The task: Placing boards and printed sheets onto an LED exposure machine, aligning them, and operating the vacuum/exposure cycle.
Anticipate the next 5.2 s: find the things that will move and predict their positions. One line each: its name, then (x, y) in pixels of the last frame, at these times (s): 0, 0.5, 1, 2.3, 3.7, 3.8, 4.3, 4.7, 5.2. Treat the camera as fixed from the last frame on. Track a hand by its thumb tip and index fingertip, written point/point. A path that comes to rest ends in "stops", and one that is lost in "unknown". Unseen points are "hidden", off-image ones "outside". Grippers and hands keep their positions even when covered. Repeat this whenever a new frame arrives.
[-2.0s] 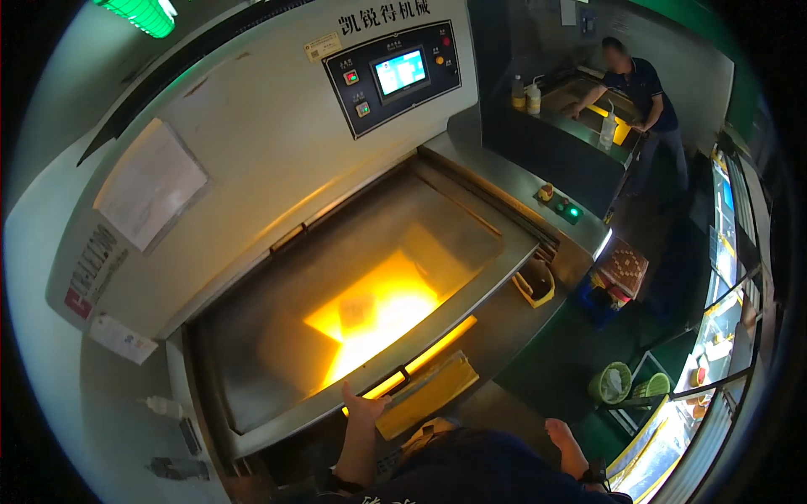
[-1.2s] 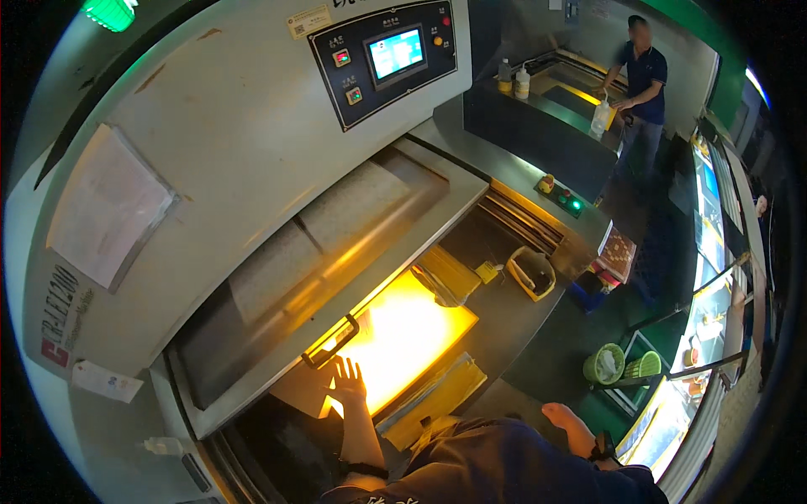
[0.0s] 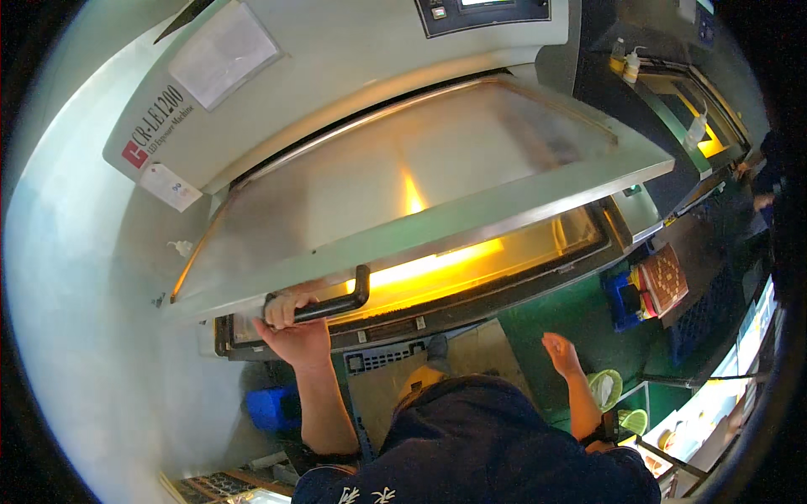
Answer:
metal-framed clear vacuum lid with black handle: (416, 195) (350, 150) (465, 61) (465, 61) (465, 61) (465, 61) (465, 61) (465, 61) (353, 112)
pale printed circuit board panel: hidden (488, 210) (506, 218) outside outside outside hidden hidden hidden
pale printed circuit board panel: (347, 137) (347, 137) (385, 292) (538, 448) hidden hidden hidden hidden hidden
circuit board panel with printed film: hidden hidden hidden hidden hidden hidden (606, 282) (435, 215) (416, 185)
left hand: (255, 314)/(276, 322) (191, 234)/(220, 208) (333, 285)/(299, 274) (465, 422)/(491, 409) (377, 266)/(363, 247) (376, 276)/(362, 256) (383, 291)/(367, 271) (373, 288)/(363, 274) (152, 176)/(174, 143)
right hand: (550, 344)/(547, 341) (531, 219)/(559, 202) (549, 252)/(565, 253) outside outside outside (606, 402)/(617, 386) (477, 265)/(466, 249) (432, 249)/(428, 228)

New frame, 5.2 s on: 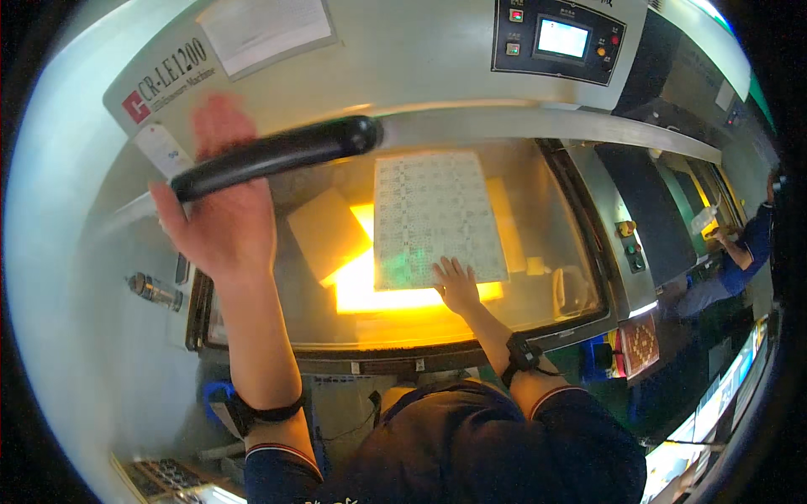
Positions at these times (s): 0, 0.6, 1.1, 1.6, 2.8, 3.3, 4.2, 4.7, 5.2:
metal-framed clear vacuum lid with black handle: (403, 132) (409, 242) (387, 254) (406, 250) stops
yellow squeegee: hidden hidden hidden hidden (530, 428) (549, 348) (423, 190) (409, 166) (448, 339)
left hand: (155, 166)/(194, 125) (327, 386)/(349, 395) (342, 389)/(362, 393) (353, 395)/(354, 394) (409, 356)/(404, 329) (400, 344)/(395, 319) (370, 197)/(382, 184) (362, 176)/(373, 157) (380, 322)/(391, 293)
right hand: (437, 286)/(437, 264) (470, 387)/(453, 384) (456, 272)/(456, 251) (477, 371)/(453, 380) (515, 467)/(516, 463) (590, 392)/(590, 375) (469, 193)/(453, 178) (453, 164)/(439, 149) (505, 333)/(489, 317)

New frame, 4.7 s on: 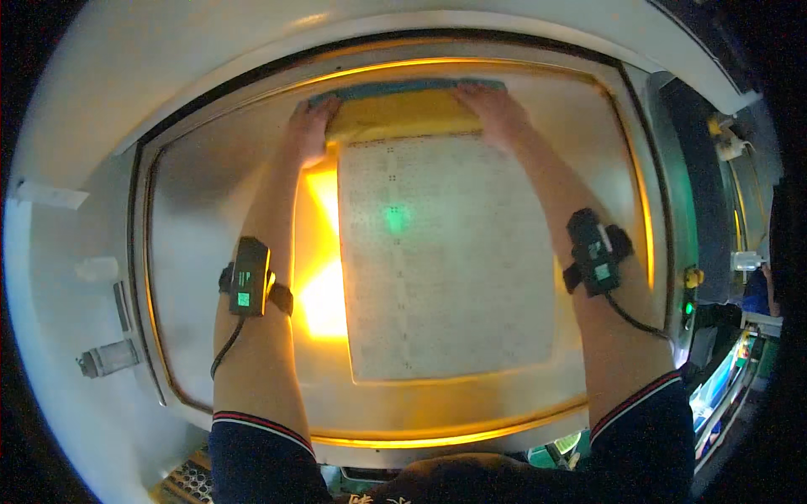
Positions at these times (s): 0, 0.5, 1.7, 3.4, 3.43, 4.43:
yellow squeegee: (403, 111) (460, 420) (489, 79) (505, 391) (500, 394) (551, 244)
left hand: (320, 130)/(336, 96) (369, 393)/(382, 356) (408, 81)/(423, 59) (416, 431)/(436, 399) (405, 434)/(426, 402) (465, 299)/(473, 254)
right hand: (485, 111)/(459, 81) (531, 414)/(517, 400) (559, 101)/(533, 72) (659, 322)/(686, 301) (660, 322)/(688, 303) (663, 325)/(689, 317)

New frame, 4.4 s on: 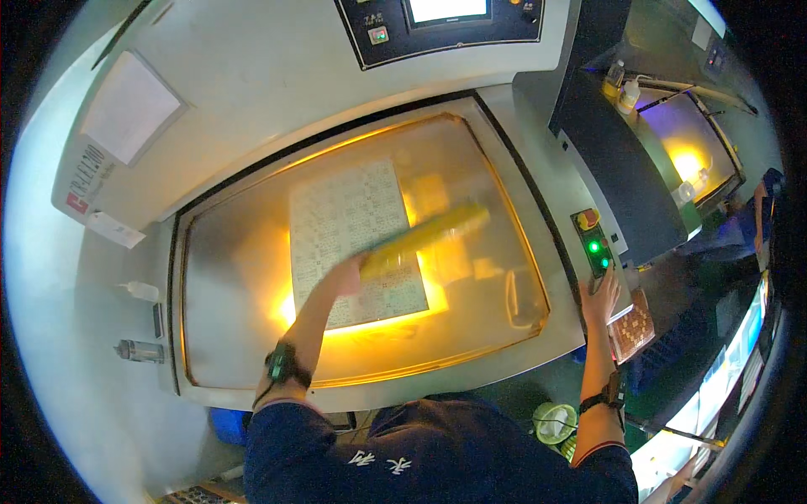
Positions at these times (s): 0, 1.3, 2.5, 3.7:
metal-framed clear vacuum lid with black handle: hidden hidden (352, 278) (399, 196)
yellow squeegee: (422, 239) (367, 345) hidden hidden
left hand: (365, 283)/(368, 256) (327, 375)/(333, 353) (309, 385)/(318, 383) (127, 355)/(130, 353)
right hand: (581, 283)/(612, 265) (487, 430)/(489, 426) (456, 446)/(461, 438) outside

